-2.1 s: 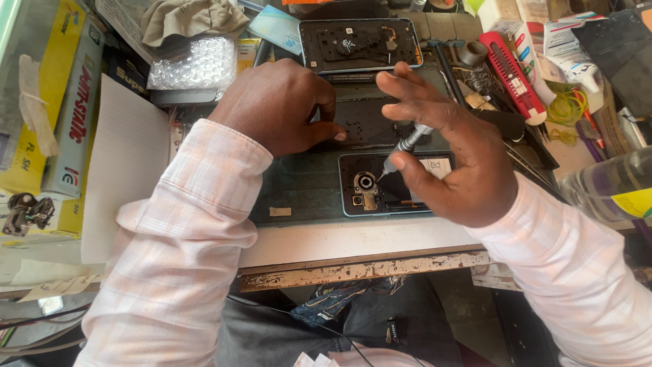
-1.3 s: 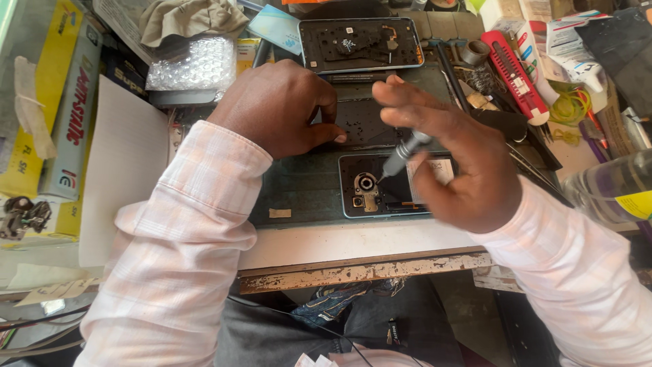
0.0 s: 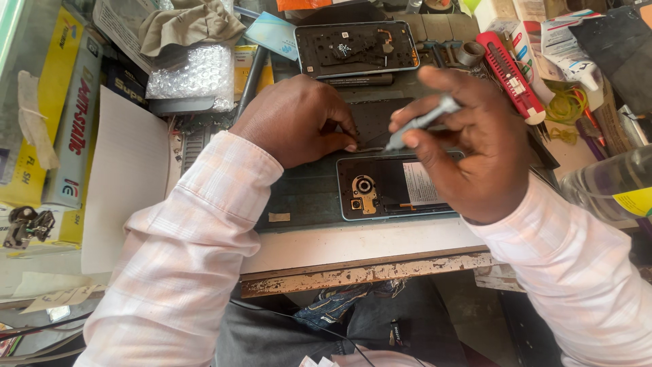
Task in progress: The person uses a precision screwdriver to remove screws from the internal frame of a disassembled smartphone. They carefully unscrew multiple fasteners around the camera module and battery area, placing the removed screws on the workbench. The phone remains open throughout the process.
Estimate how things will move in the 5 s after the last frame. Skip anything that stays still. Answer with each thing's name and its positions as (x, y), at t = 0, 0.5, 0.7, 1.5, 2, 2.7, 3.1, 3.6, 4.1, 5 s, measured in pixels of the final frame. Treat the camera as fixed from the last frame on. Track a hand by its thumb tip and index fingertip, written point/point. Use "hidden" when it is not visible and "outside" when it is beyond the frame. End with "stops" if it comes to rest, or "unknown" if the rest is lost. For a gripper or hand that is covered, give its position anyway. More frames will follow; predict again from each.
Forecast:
silver-grey precision screwdriver: (418, 125) (405, 132) (403, 133) (392, 135) (396, 127) (401, 124) (398, 130) (397, 129) (391, 134) (384, 124)
left hand: (350, 142)/(351, 137) (347, 142)/(348, 129) (344, 144)/(345, 130) (339, 150)/(337, 136) (380, 146)/(398, 124) (399, 158)/(398, 130) (394, 177)/(381, 151) (386, 158)/(369, 135) (384, 163)/(371, 137) (390, 165)/(378, 137)
right hand: (408, 137)/(426, 81) (399, 144)/(402, 87) (397, 144)/(400, 90) (385, 145)/(376, 106) (369, 146)/(379, 79) (373, 139)/(375, 81) (370, 138)/(367, 92) (371, 139)/(366, 79) (366, 159)/(364, 80) (383, 144)/(382, 92)

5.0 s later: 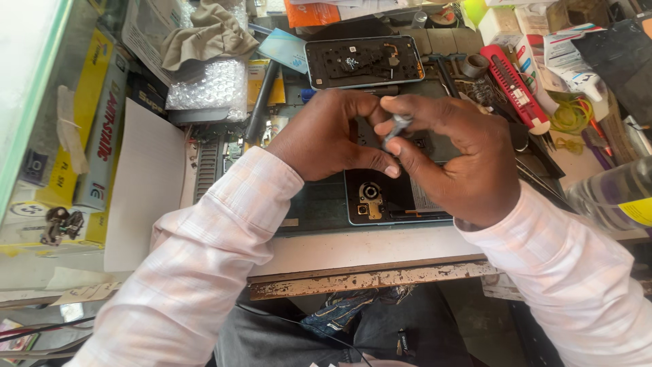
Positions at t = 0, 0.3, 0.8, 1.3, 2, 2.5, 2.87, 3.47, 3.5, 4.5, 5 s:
silver-grey precision screwdriver: (394, 131) (398, 136) (399, 132) (398, 130) (398, 128) (409, 123) (414, 113) (383, 153) (382, 153) (370, 153) (374, 157)
left hand: (399, 170)/(388, 144) (402, 173)/(392, 156) (395, 172)/(384, 143) (375, 170)/(370, 144) (335, 114)/(320, 106) (350, 126)/(346, 110) (370, 152)/(369, 140) (347, 143)/(340, 133) (347, 143)/(340, 133) (343, 170)/(325, 144) (342, 171)/(324, 144)
right hand: (392, 150)/(392, 102) (383, 148)/(389, 103) (392, 141)/(395, 104) (401, 144)/(400, 92) (395, 142)/(393, 80) (409, 137)/(419, 77) (413, 129)/(436, 67) (378, 168)/(380, 110) (377, 168)/(379, 111) (361, 169)/(355, 131) (369, 162)/(358, 124)

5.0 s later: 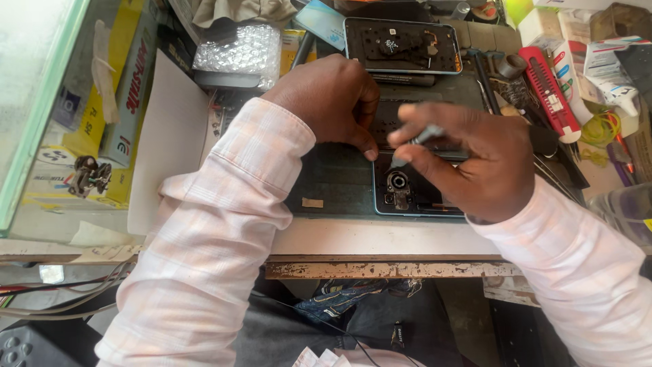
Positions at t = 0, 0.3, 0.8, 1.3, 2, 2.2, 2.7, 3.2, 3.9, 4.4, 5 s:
silver-grey precision screwdriver: (415, 144) (417, 141) (418, 142) (415, 135) (416, 137) (414, 139) (417, 136) (416, 140) (428, 127) (451, 107) (420, 171)
left hand: (370, 156)/(354, 127) (370, 156)/(354, 125) (373, 155)/(359, 126) (372, 155)/(357, 124) (374, 156)/(360, 125) (372, 156)/(360, 125) (372, 157)/(359, 127) (371, 158)/(359, 127) (374, 156)/(367, 128) (383, 136)/(383, 124) (374, 122)/(376, 111)
right hand: (407, 149)/(405, 106) (401, 161)/(409, 98) (408, 158)/(408, 100) (415, 154)/(411, 86) (415, 157)/(413, 83) (399, 158)/(410, 79) (444, 147)/(415, 87) (437, 132)/(409, 86) (424, 143)/(437, 72) (434, 129)/(468, 56) (403, 189)/(410, 131)

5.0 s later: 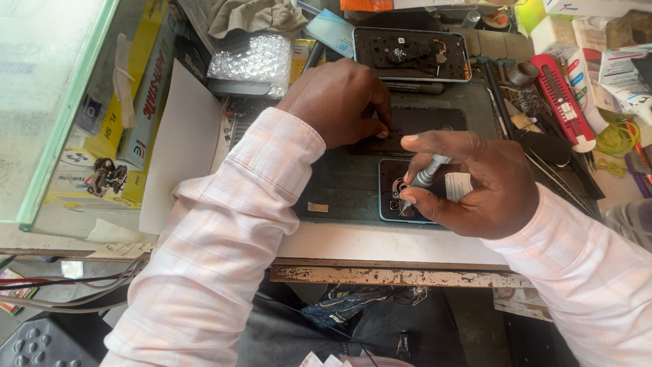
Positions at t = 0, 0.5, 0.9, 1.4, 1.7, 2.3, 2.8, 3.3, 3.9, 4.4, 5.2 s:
silver-grey precision screwdriver: (424, 177) (427, 193) (423, 206) (429, 195) (429, 197) (428, 187) (426, 190) (428, 180) (425, 183) (430, 185) (422, 183)
left hand: (380, 129)/(382, 118) (383, 128)/(379, 114) (388, 136)/(382, 120) (384, 158)/(386, 132) (382, 157)/(385, 133) stops
right hand: (408, 195)/(414, 138) (404, 212)/(419, 170) (408, 219)/(407, 180) (414, 212)/(405, 159) (430, 211)/(416, 176) (410, 211)/(409, 149) (403, 214)/(399, 162) (413, 195)/(410, 140) (420, 190)/(407, 146) (433, 193)/(417, 148) (418, 204)/(411, 140)

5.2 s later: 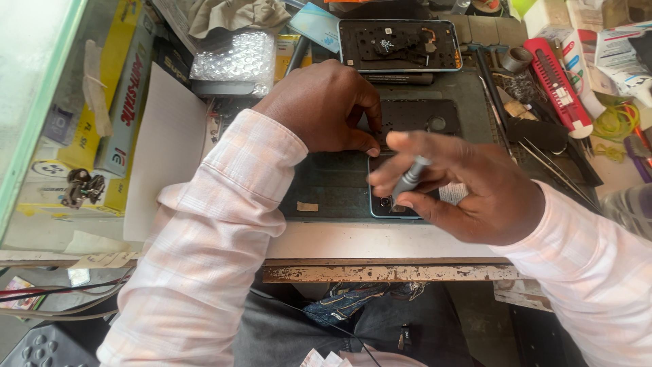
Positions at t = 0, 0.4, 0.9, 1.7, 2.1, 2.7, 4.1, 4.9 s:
silver-grey precision screwdriver: (411, 178) (438, 145) (458, 106) (405, 179) (401, 183) (393, 192) (395, 189) (399, 176)
left hand: (371, 148)/(373, 128) (383, 147)/(394, 131) (387, 142)/(387, 133) (363, 165)/(349, 139) (365, 166)/(355, 138) (363, 159)/(359, 134) (367, 161)/(364, 137) (377, 200)/(397, 180)
right hand: (409, 200)/(396, 135) (429, 164)/(443, 92) (435, 121)/(479, 61) (389, 197)/(398, 134) (384, 205)/(393, 147) (387, 204)/(374, 165) (389, 204)/(375, 168) (385, 195)/(385, 147)

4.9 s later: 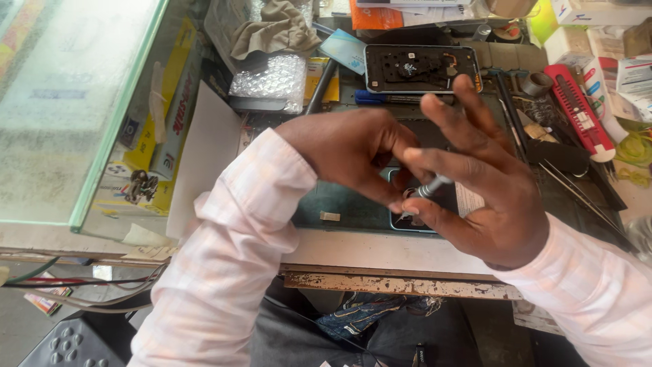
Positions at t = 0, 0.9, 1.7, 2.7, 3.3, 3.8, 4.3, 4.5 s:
silver-grey precision screwdriver: (425, 191) (424, 194) (424, 199) (445, 171) (483, 120) (465, 135) (422, 169) (422, 170)
left hand: (400, 213)/(420, 194) (411, 230)/(425, 188) (397, 226)/(436, 178) (402, 139)/(400, 125) (406, 156)/(410, 145) (388, 154)/(374, 141) (382, 179)/(365, 152) (379, 179)/(365, 153)
right hand: (410, 208)/(413, 163) (437, 202)/(415, 156) (434, 207)/(418, 168) (446, 187)/(457, 121) (472, 131)/(513, 73) (459, 151)/(493, 84) (419, 183)/(424, 127) (417, 184)/(422, 130)

